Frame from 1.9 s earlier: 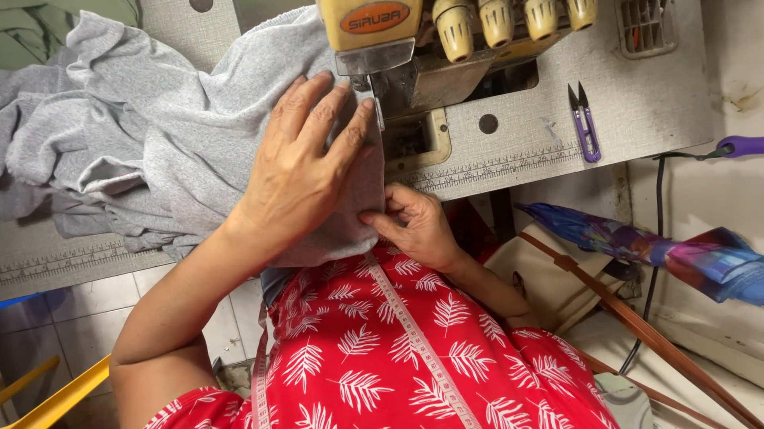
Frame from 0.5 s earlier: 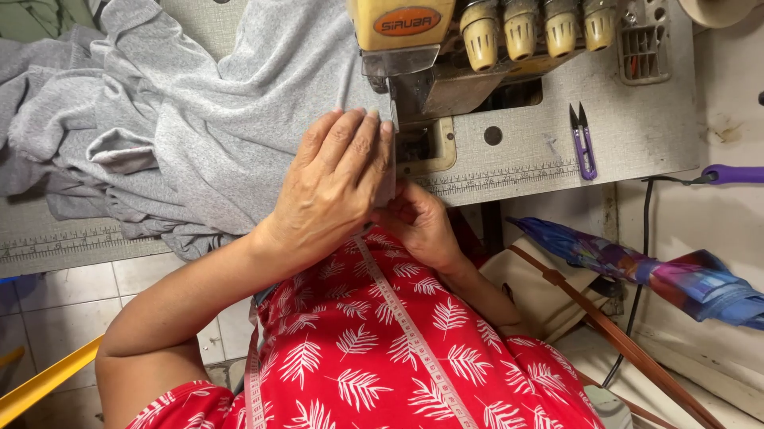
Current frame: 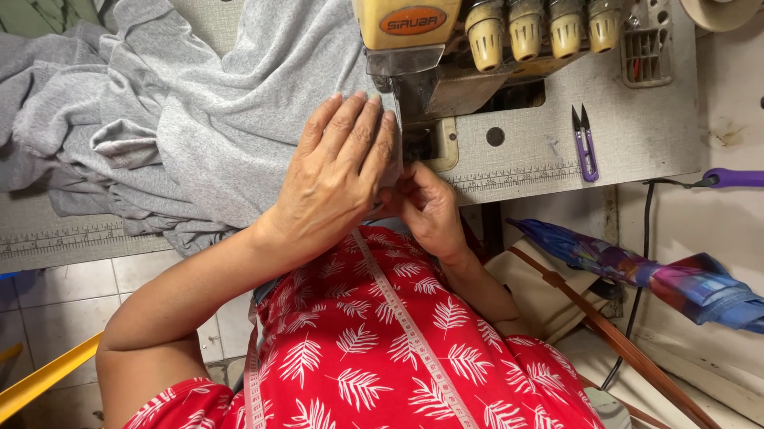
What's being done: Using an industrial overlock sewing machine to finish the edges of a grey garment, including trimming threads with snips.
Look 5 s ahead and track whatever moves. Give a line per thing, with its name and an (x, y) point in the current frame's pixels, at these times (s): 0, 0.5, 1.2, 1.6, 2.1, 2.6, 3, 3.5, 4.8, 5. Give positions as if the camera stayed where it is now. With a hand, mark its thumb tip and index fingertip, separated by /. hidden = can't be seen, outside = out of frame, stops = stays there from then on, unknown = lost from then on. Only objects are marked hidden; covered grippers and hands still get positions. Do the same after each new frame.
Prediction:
grey garment: (215, 113) (208, 117) (229, 138) (223, 142) (241, 159) (252, 157) (244, 151) (255, 146) (246, 136) (244, 134)
left hand: (377, 154)/(391, 115) (384, 162)/(385, 112) (92, 30)/(37, 133) unknown
right hand: (382, 196)/(390, 188) (387, 176)/(389, 161) (360, 183)/(352, 167) (406, 184)/(395, 175) (392, 249)/(388, 238) (380, 208)/(378, 191) (391, 232)/(397, 223) (389, 237)/(400, 237) (384, 215)/(397, 213) (387, 215)/(395, 202)

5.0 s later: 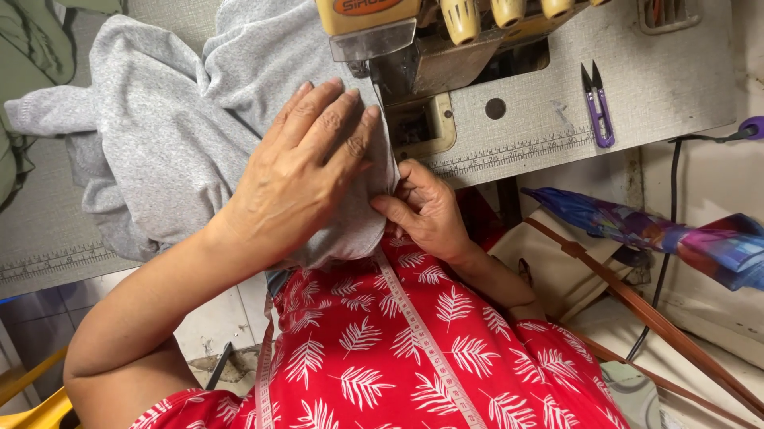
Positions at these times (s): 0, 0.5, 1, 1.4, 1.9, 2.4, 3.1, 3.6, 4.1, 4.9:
grey garment: (209, 133) (209, 126) (230, 136) (206, 138) (249, 135) (225, 138) (220, 132) (212, 133) (212, 128) (207, 133)
left hand: (358, 150)/(374, 110) (345, 124)/(370, 91) (253, 226)/(185, 99) (72, 130)/(24, 96) (108, 118)/(133, 34) (325, 202)/(329, 195) (332, 199)/(327, 199) (373, 170)/(367, 128) (364, 161)/(373, 128) (347, 140)/(371, 112)
right hand: (376, 201)/(384, 187) (370, 190)/(376, 172) (369, 187)/(367, 151) (362, 210)/(369, 194) (391, 188)/(398, 149) (371, 186)/(375, 180) (367, 170)/(379, 163) (366, 176)/(373, 173) (365, 182)/(366, 173) (359, 170)/(362, 151)

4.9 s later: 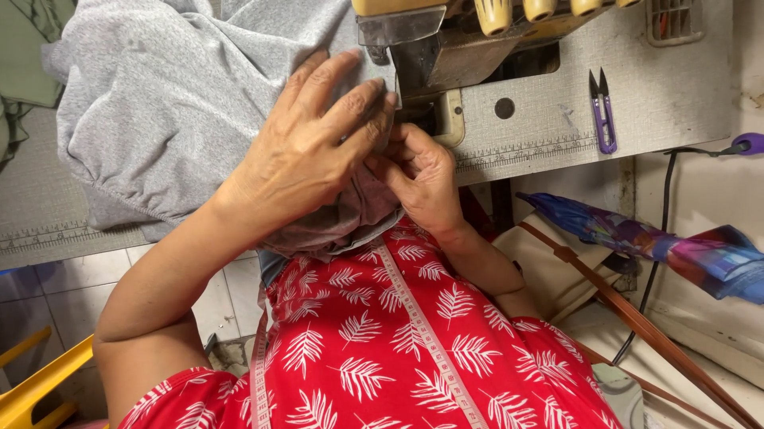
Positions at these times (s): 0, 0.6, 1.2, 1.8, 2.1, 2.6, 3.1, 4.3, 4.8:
grey garment: (221, 110) (223, 111) (224, 111) (226, 111) (224, 110) (228, 111) (230, 112) (254, 111) (172, 141)
left hand: (364, 125)/(390, 98) (380, 102)/(386, 89) (365, 105)/(378, 76) (377, 111)/(380, 89) (376, 124)/(385, 101) (371, 129)/(388, 97) (368, 127)/(384, 91) (224, 185)/(181, 124) unknown
right hand: (368, 159)/(373, 140) (376, 165)/(376, 151) (384, 161)/(382, 142) (380, 181)/(382, 172) (388, 181)/(391, 170) (389, 174)/(387, 166) (388, 174)/(386, 161) (387, 182)/(390, 184) (412, 207)/(411, 205)

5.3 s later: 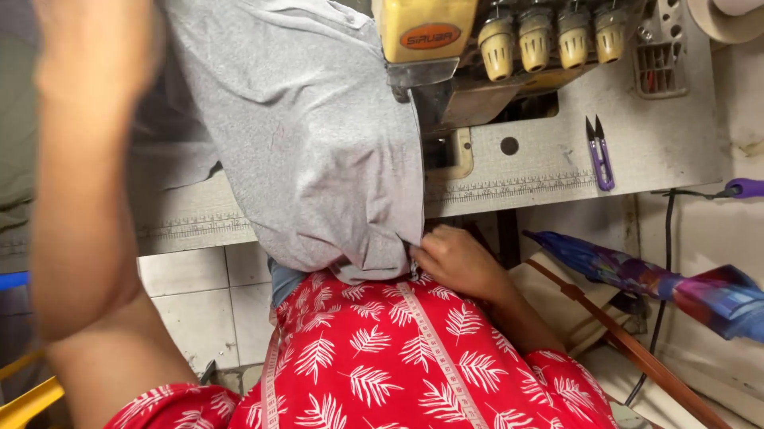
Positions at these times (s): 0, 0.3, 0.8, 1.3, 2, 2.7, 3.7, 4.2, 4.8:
grey garment: (292, 125) (224, 114) (262, 120) (267, 119) (259, 114) (247, 110) (307, 146) (303, 139) (312, 129)
left hand: (123, 4)/(129, 10) (360, 119)/(339, 78) (390, 151)/(393, 125) (399, 157)/(409, 127) (375, 111)/(383, 90) (367, 71)/(370, 51) unknown
right hand: (412, 253)/(425, 255) (406, 195)/(427, 158) (400, 231)/(416, 243) (396, 228)/(409, 234) (388, 217)/(397, 221) (391, 212)/(394, 207) (391, 214)/(393, 198) (395, 211)/(394, 203) (405, 198)/(406, 190)

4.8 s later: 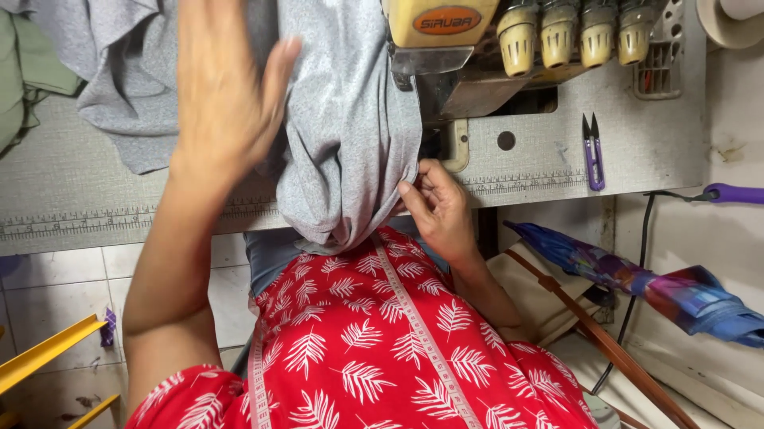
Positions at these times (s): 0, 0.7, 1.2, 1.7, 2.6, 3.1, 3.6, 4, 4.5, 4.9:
grey garment: (304, 107) (264, 124) (264, 129) (281, 127) (291, 116) (282, 92) (277, 84) (272, 84) (264, 76) (257, 77)
left hand: (294, 39)/outside (117, 86)/(105, 80) (75, 101)/(78, 87) (125, 122)/(118, 114) (164, 70)/(163, 67) (399, 150)/(405, 126) (398, 141)/(397, 105) (394, 118)/(392, 78) (385, 83)/(383, 45) (368, 90)/(359, 53)
right hand: (402, 188)/(404, 179) (415, 218)/(398, 194) (412, 188)/(415, 181) (393, 187)/(403, 171) (417, 188)/(416, 169) (405, 195)/(406, 200) (398, 213)/(410, 217) (402, 203)/(405, 203) (405, 189)/(409, 187) (408, 178)/(411, 171)

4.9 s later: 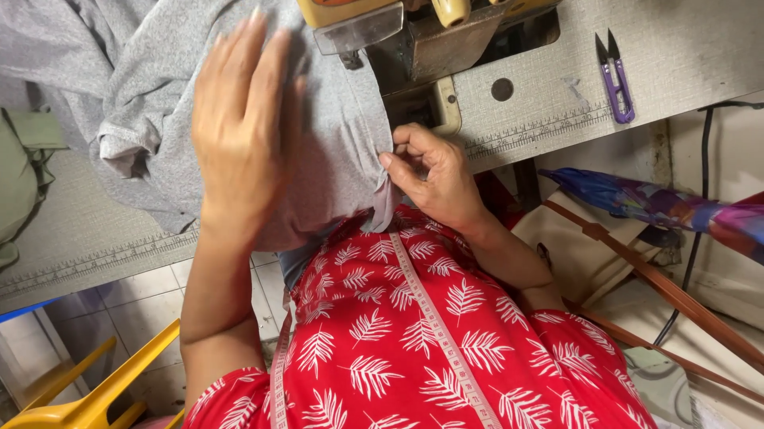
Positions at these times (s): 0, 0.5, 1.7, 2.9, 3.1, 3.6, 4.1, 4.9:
grey garment: (185, 95) (224, 111) (236, 140) (201, 99) (179, 99) (208, 95) (217, 88) (217, 88)
left hand: (301, 79)/(279, 41) (242, 199)/(223, 189) (135, 229)/(111, 219) (193, 184)/(167, 161) (332, 192)/(348, 158) (358, 156)/(370, 126) (354, 151)/(366, 123) (378, 136)/(372, 101)
right hand: (384, 158)/(386, 151) (382, 169)/(397, 159) (374, 176)/(372, 157) (374, 180)/(380, 181) (376, 185)/(365, 170) (374, 178)/(365, 155) (378, 198)/(380, 186) (379, 199)/(390, 189)

